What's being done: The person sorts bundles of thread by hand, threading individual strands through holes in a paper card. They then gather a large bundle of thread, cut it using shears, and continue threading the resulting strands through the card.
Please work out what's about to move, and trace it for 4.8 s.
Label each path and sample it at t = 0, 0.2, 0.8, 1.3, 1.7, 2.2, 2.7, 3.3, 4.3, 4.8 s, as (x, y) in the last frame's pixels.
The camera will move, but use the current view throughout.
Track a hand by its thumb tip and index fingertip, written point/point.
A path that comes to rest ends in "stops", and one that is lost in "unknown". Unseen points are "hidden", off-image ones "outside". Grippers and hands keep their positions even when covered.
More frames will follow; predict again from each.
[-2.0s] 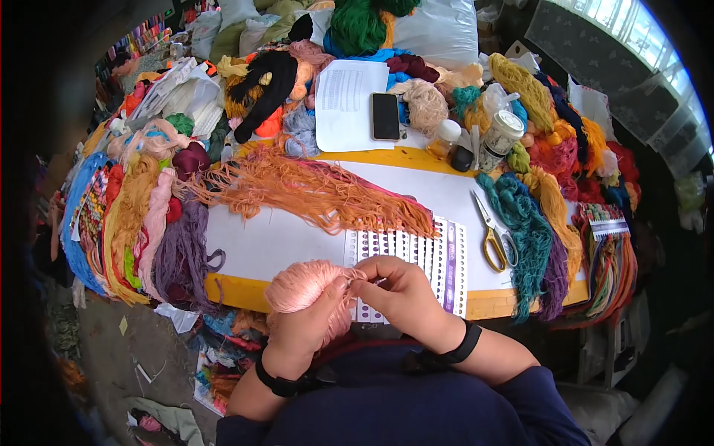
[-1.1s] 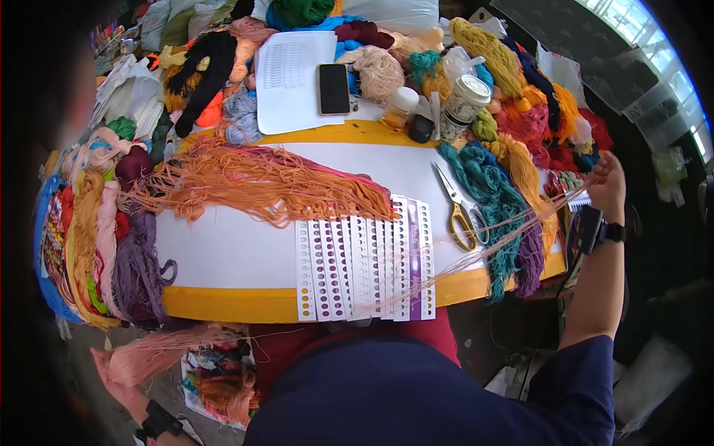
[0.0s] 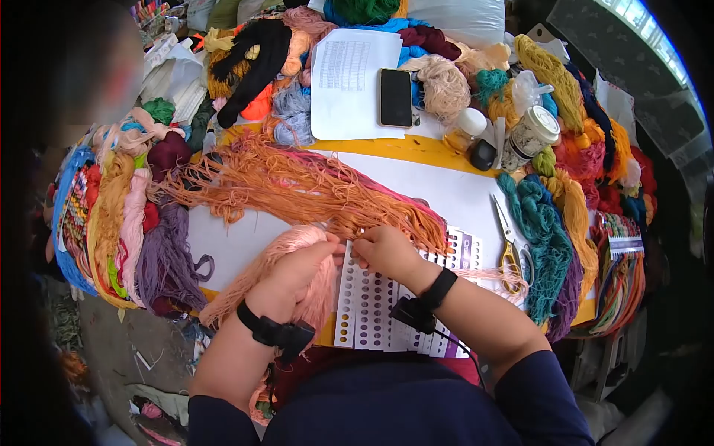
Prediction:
pink thread bundle: (292, 256) (295, 252) (297, 250) (228, 264) (245, 308) (273, 343) (273, 344) (274, 343) (307, 266) (313, 256)
pink thread strands: (469, 274) (469, 273) (379, 258) (282, 234) (252, 231) (252, 231) (252, 231) (252, 231) hidden hidden
pink thread strands: hidden hidden hidden hidden hidden hidden hidden (339, 345) (482, 251) (479, 246)
left hand: (336, 243)/(338, 240) (345, 246)/(344, 235) (346, 242)/(345, 230) (220, 212)/(224, 209) (270, 299)/(275, 273) (317, 354)/(322, 308) (315, 351)/(324, 313) (302, 339)/(311, 313) (339, 251)/(343, 248) (363, 248)/(368, 240)
right hand: (358, 244)/(360, 257) (361, 240)/(357, 255) (363, 240)/(359, 241) (357, 249)/(357, 248) (333, 290)/(331, 282) (333, 338)/(324, 336) (333, 337)/(322, 333) (362, 311)/(355, 316) (367, 255)/(373, 261) (368, 238)/(376, 257)

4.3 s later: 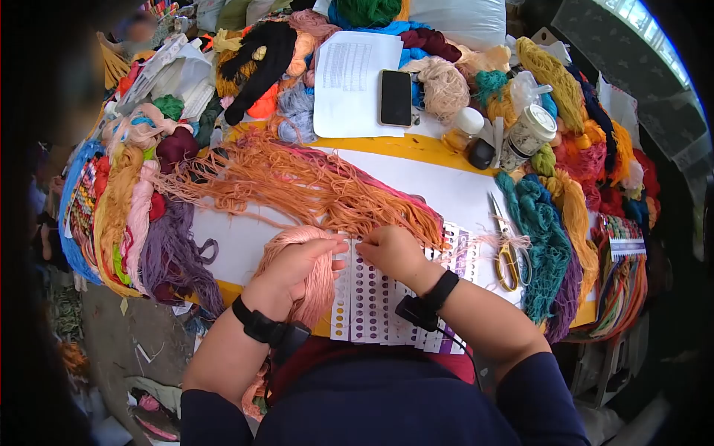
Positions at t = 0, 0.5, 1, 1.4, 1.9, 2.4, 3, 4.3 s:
pink thread bundle: (303, 254) (309, 245) (305, 245) (308, 245) (307, 245) (308, 247) (307, 243) (251, 293)
pink thread strands: (474, 243) (471, 239) (473, 237) (472, 237) (471, 235) (474, 235) (383, 247) (256, 226)
left hand: (334, 241)/(339, 239) (357, 238)/(364, 232) (354, 239)/(364, 241) (356, 240)/(365, 237) (358, 242)/(373, 245) (353, 245)/(362, 246) (354, 235)/(353, 221) (275, 285)/(279, 256)
right hand: (362, 246)/(368, 253) (363, 230)/(371, 249) (369, 242)/(367, 247) (368, 236)/(372, 243) (368, 240)/(371, 237) (367, 239)/(372, 239) (378, 238)/(372, 234) (351, 271)/(348, 262)

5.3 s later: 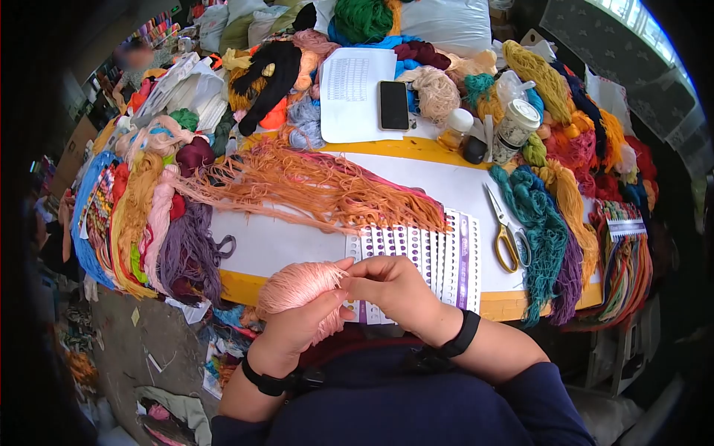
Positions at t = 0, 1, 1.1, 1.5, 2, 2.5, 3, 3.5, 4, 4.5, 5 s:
pink thread bundle: (301, 290) (303, 284) (280, 293) (227, 283) (330, 238) (335, 227) (334, 226) (268, 237) (279, 254) (254, 288) (293, 293)
pink thread strands: hidden (364, 259) (363, 264) (501, 233) (473, 214) (467, 210) (406, 219) (324, 205) (296, 208) stops
left hand: (342, 293)/(347, 264) (326, 264)/(339, 261) (281, 262)/(297, 261) (219, 251)/(228, 240) (366, 224)/(368, 226) (382, 227)/(385, 232) (382, 219)/(383, 207) (260, 189)/(266, 187) (299, 230)/(302, 212) (260, 269)/(265, 256) (328, 303)/(335, 264)
right hand: (346, 284)/(341, 286) (372, 258)/(367, 259) (436, 225)/(426, 225) (552, 168)/(550, 162) (386, 230)/(388, 243) (385, 227)/(384, 237) (398, 222)/(395, 221) (389, 231)/(388, 229) (354, 255)/(350, 253) (351, 275)/(345, 275) (336, 290)/(328, 293)

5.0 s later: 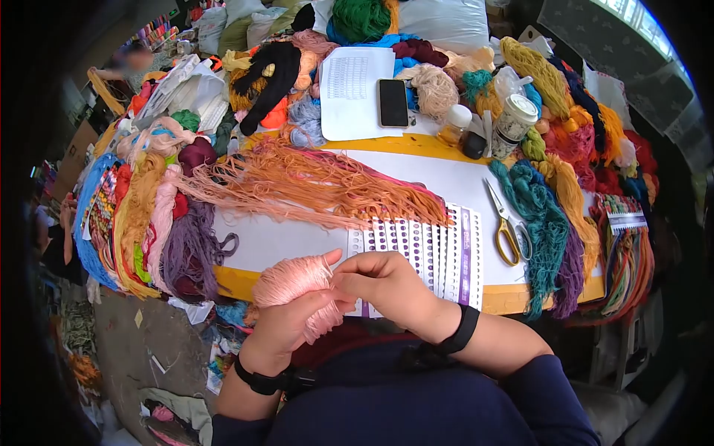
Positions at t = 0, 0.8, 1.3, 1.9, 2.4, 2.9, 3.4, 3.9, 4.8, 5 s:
pink thread bundle: (296, 285) (300, 287) (270, 297) (332, 237) (346, 224) (340, 222) (352, 221) (239, 224) (317, 269) (301, 263)
pink thread strands: hidden hidden (395, 269) (495, 218) (487, 213) (483, 215) (418, 224) (313, 202) (275, 206) (275, 206)
fanned white punched cards: (399, 256) (399, 256) (399, 256) (399, 256) (412, 259) (408, 259) (412, 262) (405, 269) (392, 264) (385, 265)
punched card with purple stripe: (465, 260) (465, 260) (465, 260) hidden hidden hidden hidden hidden (448, 265) (440, 266)
left hand: (331, 295)/(337, 256) (335, 284)/(346, 264) (235, 269)/(253, 258) (359, 218)/(367, 213) (390, 217)/(392, 213) (383, 223)/(378, 209) (395, 230)/(397, 210) (227, 169)/(229, 164) (361, 277)/(369, 258) (342, 264)/(347, 246)
right hand: (338, 282)/(331, 285) (348, 279)/(344, 281) (490, 209)/(490, 212) (407, 225)/(407, 228) (402, 217)/(401, 230) (402, 219)/(402, 227) (409, 218)/(404, 219) (407, 226)/(400, 223) (405, 270)/(413, 231) (396, 270)/(404, 232)

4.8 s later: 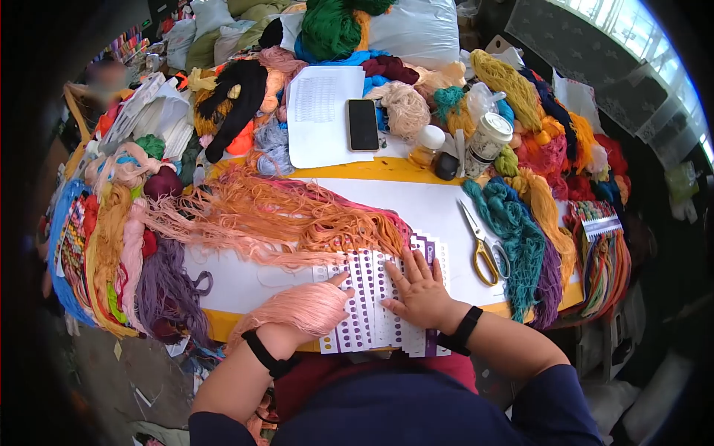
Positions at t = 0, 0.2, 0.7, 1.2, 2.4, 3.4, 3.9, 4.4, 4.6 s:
pink thread bundle: (297, 309) (280, 306) (194, 356) (259, 367) (232, 373) (272, 349) (274, 351) stops
punched card with purple stripe: (427, 292) (420, 294) (423, 283) (395, 298) (434, 281) (438, 277) stops
left hand: (342, 314)/(348, 293) (322, 305)/(325, 285) (138, 332)/(150, 303) (272, 370)/(283, 350) (218, 354)/(221, 328) (307, 349)/(307, 317) (308, 345)/(309, 320) (320, 351)/(319, 334) (310, 343)/(312, 330)
right hand: (386, 302)/(391, 262) (376, 304)/(382, 263) (417, 357)/(401, 311) (389, 360)/(379, 323) (452, 359)/(449, 319) (320, 344)/(311, 342) (327, 339)/(315, 337) (328, 343)/(320, 340) (324, 345)/(318, 343)

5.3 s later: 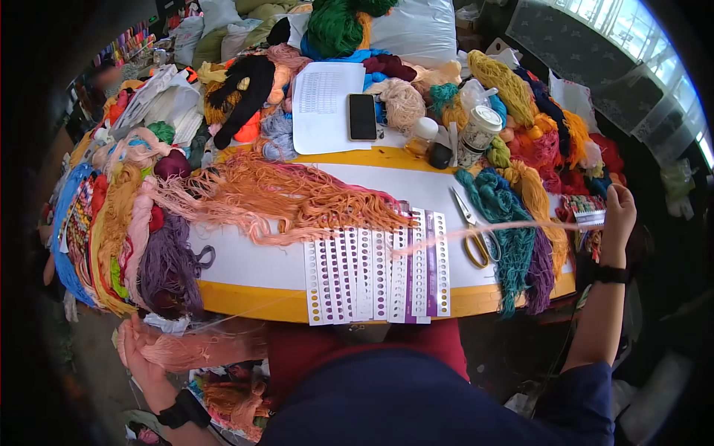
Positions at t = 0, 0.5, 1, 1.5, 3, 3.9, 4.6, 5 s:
pink thread bundle: (178, 348) (274, 233) (301, 237) (307, 231) (219, 264) (104, 350) (145, 328) (141, 377)
pink thread strands: (496, 227) (421, 283) (446, 259) (444, 258) (274, 233) (261, 234) stops
left hand: (127, 325)/(131, 314) (286, 198)/(297, 193) (337, 221)/(340, 228) (352, 233)/(352, 234) (201, 213)/(209, 205) unknown
right hand: (609, 185)/(606, 184) (367, 217)/(370, 221) (358, 230)/(360, 242) (360, 227)/(361, 237) (351, 249)/(350, 240) (362, 247)/(349, 240) (326, 278)/(313, 254) (329, 271)/(317, 256)

